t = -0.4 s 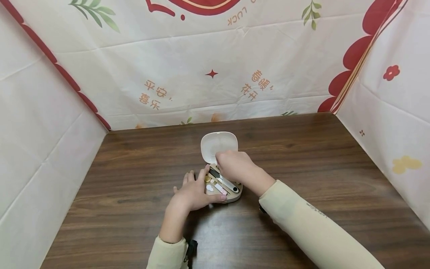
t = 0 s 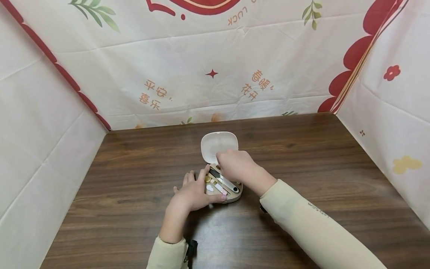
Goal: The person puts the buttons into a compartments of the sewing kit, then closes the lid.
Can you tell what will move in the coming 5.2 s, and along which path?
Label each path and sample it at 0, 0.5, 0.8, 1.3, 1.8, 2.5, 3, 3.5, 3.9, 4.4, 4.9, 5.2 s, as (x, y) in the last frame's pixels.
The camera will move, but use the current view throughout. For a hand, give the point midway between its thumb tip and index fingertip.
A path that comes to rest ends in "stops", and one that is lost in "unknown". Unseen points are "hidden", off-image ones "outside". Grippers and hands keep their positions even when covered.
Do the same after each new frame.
white hinged sewing kit lid: (219, 146) (219, 146) (219, 146) (219, 146) (219, 146) (219, 146) (236, 151) (235, 152) (237, 154) (237, 157) (238, 163) (238, 165)
right hand: (228, 166) (234, 156) (239, 153) (250, 161) (258, 171) (264, 146) (261, 146) (260, 148) (260, 148) (259, 155) (258, 161) (259, 165)

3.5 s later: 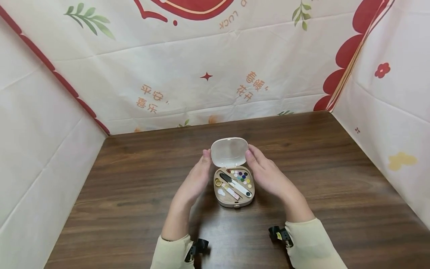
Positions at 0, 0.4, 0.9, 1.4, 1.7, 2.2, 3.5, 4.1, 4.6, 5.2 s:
white hinged sewing kit lid: (230, 152) (231, 154) (231, 158) (232, 163) (233, 165) (234, 169) (233, 177) (232, 179) stops
left hand: (216, 149) (218, 149) (220, 153) (223, 164) (224, 167) (228, 171) (232, 182) (233, 188) (232, 190) (233, 182)
right hand: (254, 148) (254, 148) (253, 155) (252, 161) (253, 165) (256, 167) (247, 179) (247, 183) (247, 187) (242, 183)

